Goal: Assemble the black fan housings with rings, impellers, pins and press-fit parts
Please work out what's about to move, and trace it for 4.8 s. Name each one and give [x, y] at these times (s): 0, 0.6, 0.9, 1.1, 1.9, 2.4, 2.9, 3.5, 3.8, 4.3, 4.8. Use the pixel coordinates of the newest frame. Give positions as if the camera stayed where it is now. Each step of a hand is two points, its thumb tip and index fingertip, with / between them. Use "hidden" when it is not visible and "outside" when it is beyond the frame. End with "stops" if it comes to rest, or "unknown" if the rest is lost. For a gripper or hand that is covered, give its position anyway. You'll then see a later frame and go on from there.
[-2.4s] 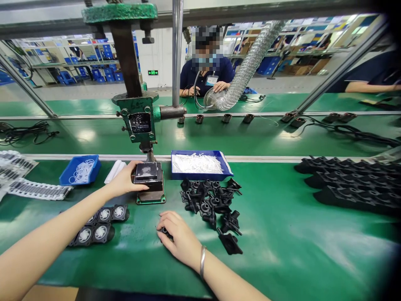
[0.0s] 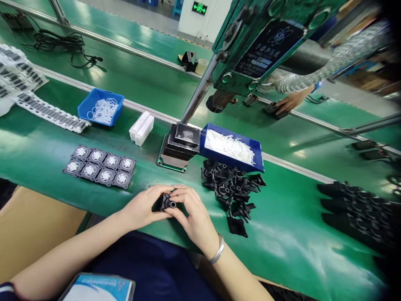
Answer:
black plastic cover with spout: [169, 202] [198, 124] [199, 117] [200, 117] [228, 178] [360, 242] outside hidden hidden hidden hidden
square black housing with white impeller: [164, 202] [192, 132] [194, 124] [195, 123] [218, 176] [352, 245] outside hidden hidden hidden hidden
square black housing with white impeller: [123, 178] [123, 178] [123, 178] [123, 178] [123, 178] [123, 178] [123, 178] [123, 178] [121, 180] [164, 209] [170, 209]
black plastic cover with spout: hidden hidden hidden hidden hidden hidden hidden hidden [247, 183] [185, 206] [186, 201]
left hand: [171, 213]/[173, 191] [200, 143]/[196, 122] [206, 132]/[199, 115] [205, 132]/[200, 116] [216, 176]/[225, 162] [194, 211]/[201, 197] [187, 209]/[195, 200] [134, 188]/[126, 160] [121, 186]/[127, 166] [164, 219]/[169, 194] [170, 219]/[171, 193]

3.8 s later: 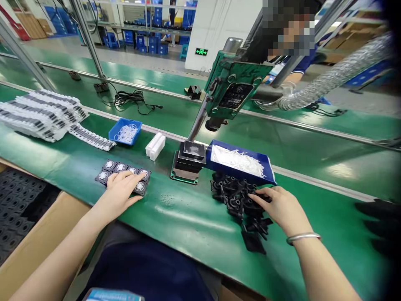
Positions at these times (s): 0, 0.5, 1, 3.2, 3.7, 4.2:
press lever with red knob: [301, 46] hidden hidden hidden hidden outside
square black housing with white impeller: [140, 187] [176, 215] [181, 217] [195, 143] stops
black plastic cover with spout: [258, 197] [194, 218] [196, 216] [196, 139] stops
left hand: [139, 193]/[144, 175] [175, 224]/[180, 201] [182, 226]/[182, 202] [207, 147]/[202, 135] [208, 147]/[202, 136] [209, 148]/[203, 137]
right hand: [249, 192]/[255, 194] [197, 217]/[193, 211] [195, 212]/[196, 208] unknown

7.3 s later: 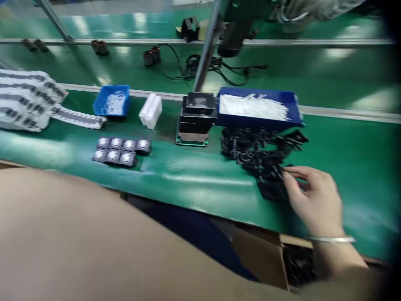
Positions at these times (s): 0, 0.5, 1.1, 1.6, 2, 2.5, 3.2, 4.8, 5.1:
square black housing with white impeller: [142, 145] [142, 145] [142, 145] [153, 149] [194, 174] [199, 176] [194, 171] [209, 72] [208, 71]
black plastic cover with spout: [276, 186] [276, 186] [281, 183] [260, 189] [227, 190] [216, 186] [199, 173] [214, 60] [213, 60]
right hand: [290, 172]/[281, 171] [297, 168]/[293, 164] [271, 181]/[283, 169] [259, 194]/[257, 188] [216, 191]/[220, 177] [215, 192]/[217, 187] [200, 177]/[201, 172] unknown

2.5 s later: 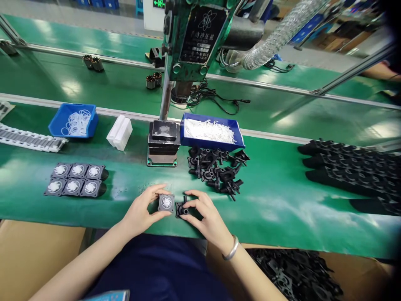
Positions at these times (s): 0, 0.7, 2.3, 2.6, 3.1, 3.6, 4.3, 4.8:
square black housing with white impeller: [167, 203] [160, 201] [164, 120] [162, 120] [163, 121] [166, 123] [388, 199] outside
black plastic cover with spout: [184, 209] [165, 202] [166, 112] [166, 112] [165, 113] [169, 115] [396, 193] outside
left hand: [168, 212]/[166, 187] [168, 211]/[167, 188] [175, 127]/[168, 112] [176, 128]/[168, 113] [175, 128]/[167, 113] [177, 126]/[166, 112] [219, 202]/[225, 184] unknown
right hand: [183, 215]/[185, 210] [166, 207]/[167, 202] unknown

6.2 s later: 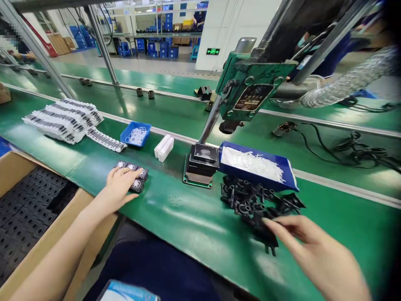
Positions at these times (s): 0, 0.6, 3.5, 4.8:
press lever with red knob: [329, 42] [329, 42] outside [264, 34]
square black housing with white impeller: [136, 184] [188, 206] [209, 143] outside
black plastic cover with spout: [263, 227] [211, 220] [212, 138] outside
left hand: [137, 189]/[142, 170] [188, 223]/[190, 199] [217, 147]/[211, 136] unknown

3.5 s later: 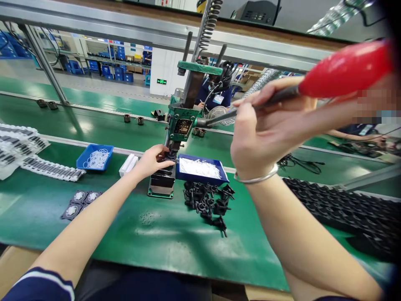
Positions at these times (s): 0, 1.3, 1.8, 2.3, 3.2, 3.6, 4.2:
press lever with red knob: [266, 100] [190, 87] [190, 87] [190, 87] hidden hidden hidden
square black housing with white impeller: [165, 162] [350, 238] [360, 236] [375, 232] hidden hidden hidden
black plastic cover with spout: [168, 157] [351, 233] [360, 231] [374, 228] hidden hidden hidden
black plastic cover with spout: hidden hidden hidden [226, 208] [178, 230] [174, 224] [162, 227]
right hand: [254, 96]/[318, 36] [345, 228]/[360, 232] unknown

